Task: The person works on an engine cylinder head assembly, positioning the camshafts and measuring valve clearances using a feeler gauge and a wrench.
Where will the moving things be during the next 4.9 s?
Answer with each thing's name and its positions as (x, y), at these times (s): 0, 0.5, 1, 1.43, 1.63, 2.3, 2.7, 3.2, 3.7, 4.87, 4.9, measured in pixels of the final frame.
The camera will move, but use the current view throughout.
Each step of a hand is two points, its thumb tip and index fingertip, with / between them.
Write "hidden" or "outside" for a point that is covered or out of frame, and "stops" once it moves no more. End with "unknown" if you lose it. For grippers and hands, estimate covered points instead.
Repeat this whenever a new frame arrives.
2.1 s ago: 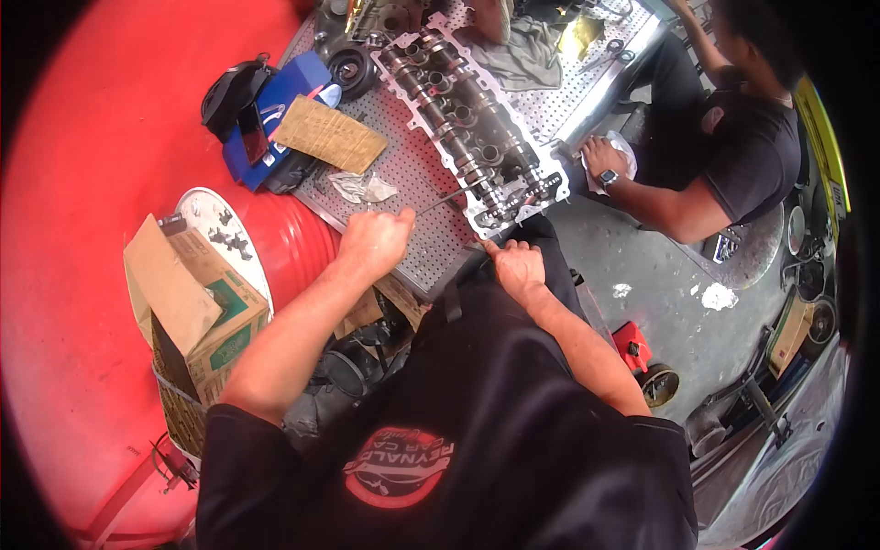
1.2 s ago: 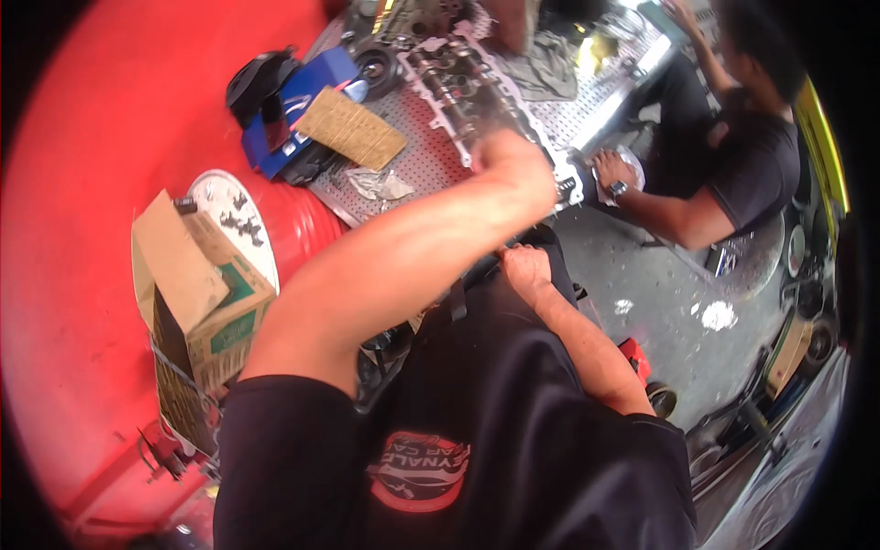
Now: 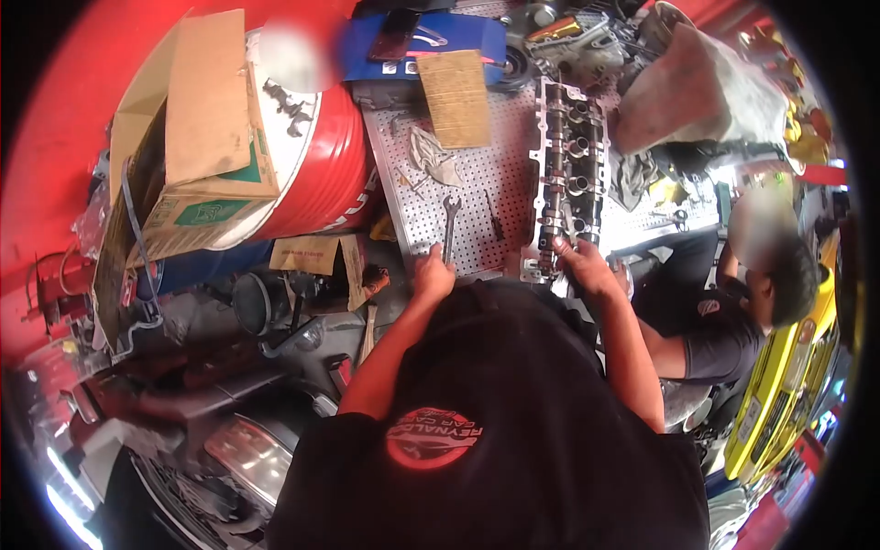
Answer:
metal feeler gauge: (568, 228) (514, 241) (570, 194) (587, 194) (587, 203) (577, 199) (611, 191) (578, 175) (571, 171) (592, 158) (589, 162)
left hand: (454, 260)/(444, 251) (501, 233)/(502, 242) (496, 188)/(453, 168) (478, 205)/(453, 189) (469, 242)/(453, 230) (469, 244)/(459, 235) (438, 276)/(430, 268) (434, 283)/(425, 277) (433, 274)/(424, 267) (440, 274)/(430, 265) (443, 269)/(433, 260)
right hand: (552, 238)/(550, 248) (520, 256)/(525, 258) (580, 211)/(573, 213) (601, 208)/(597, 204) (599, 214)/(598, 214) (585, 206)/(583, 208) (622, 195)/(624, 202) (587, 175)/(588, 175) (577, 170)/(579, 172) (612, 166)/(605, 160) (610, 168)/(604, 161)

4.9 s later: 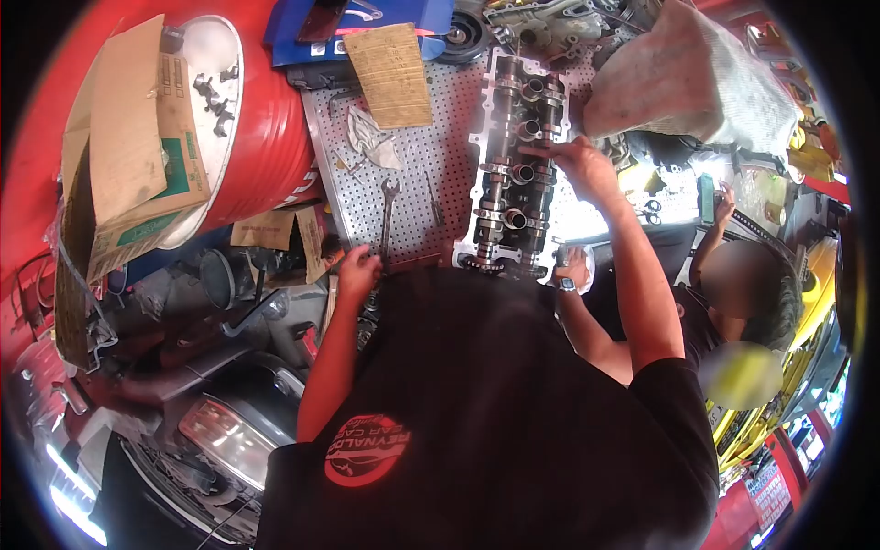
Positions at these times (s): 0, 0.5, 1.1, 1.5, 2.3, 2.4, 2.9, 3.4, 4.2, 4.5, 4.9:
metal feeler gauge: (536, 151) (524, 157) (523, 160) (523, 162) (518, 156) stops
left hand: (377, 259)/(369, 248) (371, 265)/(363, 255) (368, 281)/(359, 273) (371, 278)/(361, 266) (371, 280)/(359, 270) (371, 280)/(359, 270) (374, 282)/(363, 273) (387, 245)/(374, 232) (377, 107)/(357, 83) stops
right hand: (562, 158)/(556, 149) (548, 156)/(544, 154) (540, 162)/(539, 154) (544, 168)/(542, 161) (538, 159)/(534, 152) (541, 159)/(537, 152) (537, 161)/(532, 155) (537, 160)/(531, 153) (529, 162)/(527, 156) (531, 160)/(529, 154) (534, 162)/(533, 149)

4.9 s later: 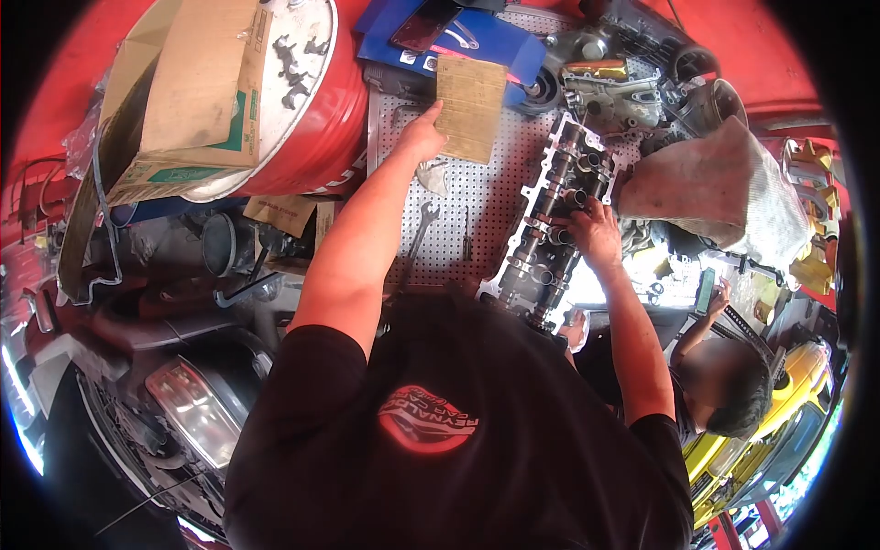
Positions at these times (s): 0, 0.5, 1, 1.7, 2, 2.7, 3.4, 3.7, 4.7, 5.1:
metal feeler gauge: (561, 220) (563, 223) (552, 221) (581, 242) (602, 225) (597, 214) (591, 203) (557, 190) (614, 205) hidden
left hand: (444, 138)/(437, 103) (446, 141)/(438, 106) (424, 235)/(413, 206) (550, 264)/(566, 236) (598, 217)/(604, 215) (579, 223)/(578, 216) (581, 174)/(585, 182) (542, 161)/(548, 168) (596, 186)/(617, 196) (600, 213)/(596, 212)
right hand: (574, 229)/(575, 217) (571, 228)/(574, 224) (575, 229)/(570, 222) (565, 249)/(563, 249) (611, 288)/(611, 287) (598, 265)/(608, 263) stops

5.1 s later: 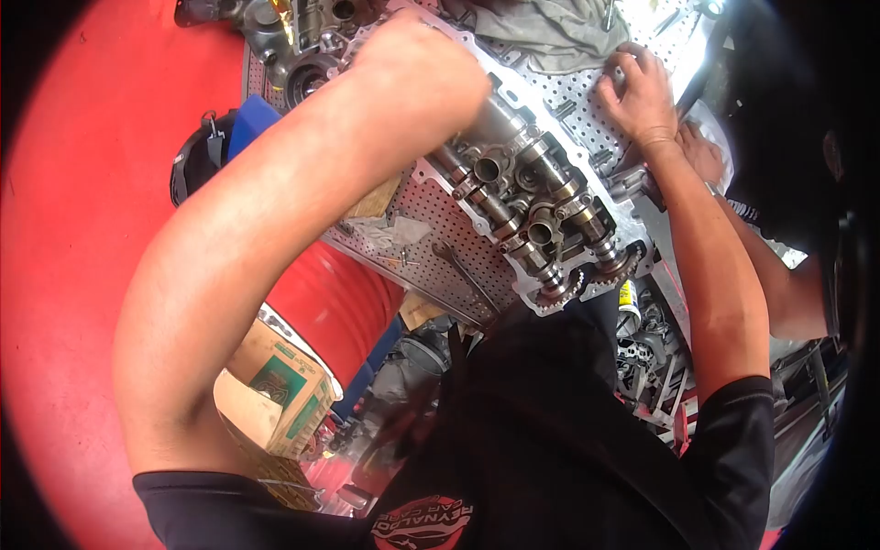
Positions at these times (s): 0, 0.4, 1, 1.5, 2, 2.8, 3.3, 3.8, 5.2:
metal feeler gauge: hidden hidden hidden hidden hidden hidden hidden (430, 295) (498, 365)
left hand: (440, 101)/(449, 97) (446, 144)/(454, 129) (459, 169)/(467, 156) (477, 139)/(482, 134) (451, 120)/(461, 116) (459, 134)/(463, 125) (425, 74)/(422, 74) (425, 343)/(415, 327) (499, 379)/(505, 363)
right hand: (609, 76)/(615, 58) (608, 77)/(614, 60) (606, 75)/(613, 59) (605, 77)/(612, 62) (606, 76)/(611, 61) (604, 77)/(609, 62) (601, 77)/(607, 61) (606, 71)/(611, 53) (502, 378)/(504, 368)

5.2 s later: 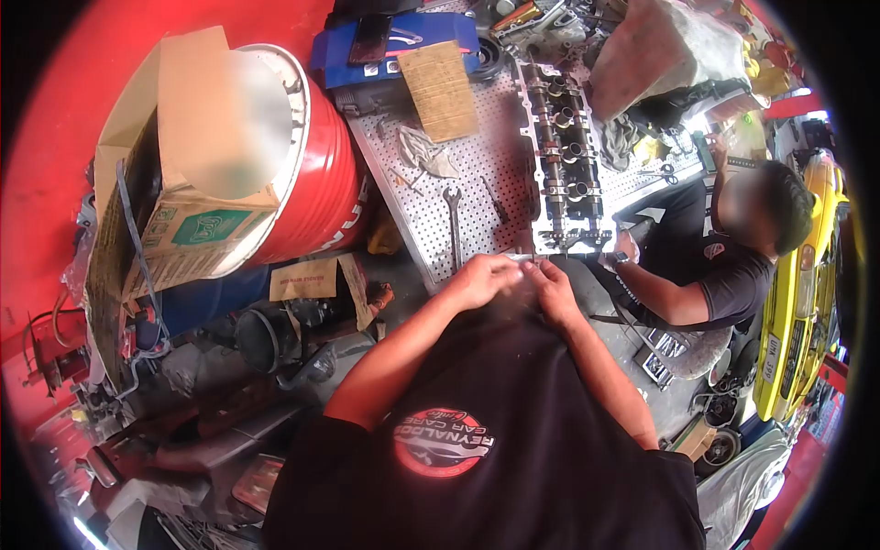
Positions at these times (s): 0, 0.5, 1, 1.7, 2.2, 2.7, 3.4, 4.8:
steel open-end wrench: (455, 231) (457, 229) (450, 231) (449, 231) (440, 228) (426, 197) (413, 145) (412, 147)
metal feeler gauge: (520, 258) (570, 269) (562, 263) (557, 253) (558, 255) (546, 259) (549, 263) (549, 267)
left hand: (512, 274)/(514, 268) (468, 263)/(445, 253) (457, 269)/(440, 260) (455, 268)/(441, 260) (451, 264)/(437, 257) (424, 231)/(417, 228) (420, 167)/(421, 174) (416, 172)/(414, 176)
right hand: (529, 262)/(522, 264) (560, 279)/(555, 279) (551, 276)/(547, 275) (549, 268)/(545, 267) (546, 269)/(542, 268) (540, 270)/(535, 268) (542, 276)/(537, 275) (541, 280)/(536, 280)

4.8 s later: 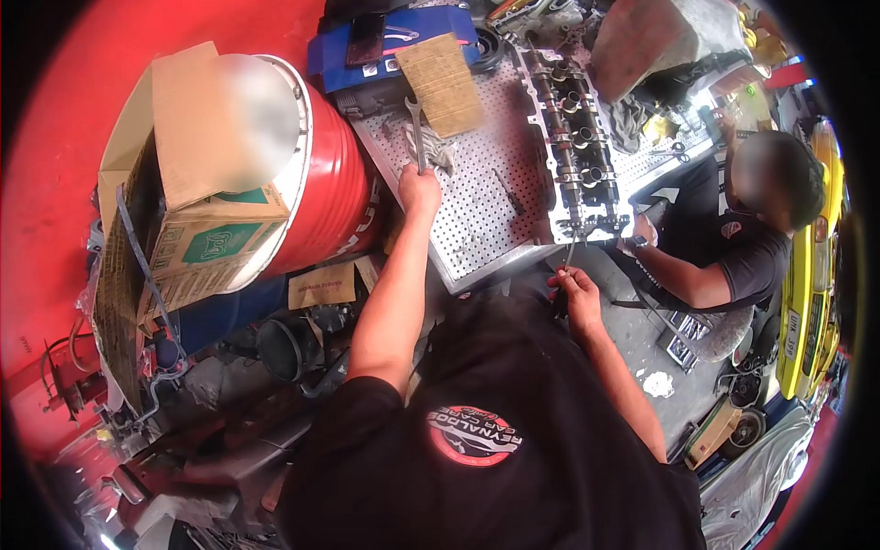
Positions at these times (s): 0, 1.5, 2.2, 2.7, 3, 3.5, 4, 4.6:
steel open-end wrench: (419, 144) (480, 168) (424, 139) (415, 140) (440, 139) (531, 218) (526, 219) (528, 193)
metal feeler gauge: (569, 257) (594, 207) (576, 188) (571, 189) (576, 198) (549, 235) stops
left hand: (426, 170)/(424, 174) (469, 200)/(463, 194) (429, 167)/(427, 169) (419, 170)/(419, 172) (443, 174)/(438, 172) (504, 235)/(507, 228) (498, 235)/(501, 225) (499, 219)/(498, 212)
right hand: (562, 271)/(557, 271) (588, 220)/(584, 221) (572, 201)/(571, 202) (564, 206)/(561, 210) (565, 217)/(563, 220) (562, 260)/(560, 249) (567, 260)/(566, 253) (570, 253)/(570, 249)

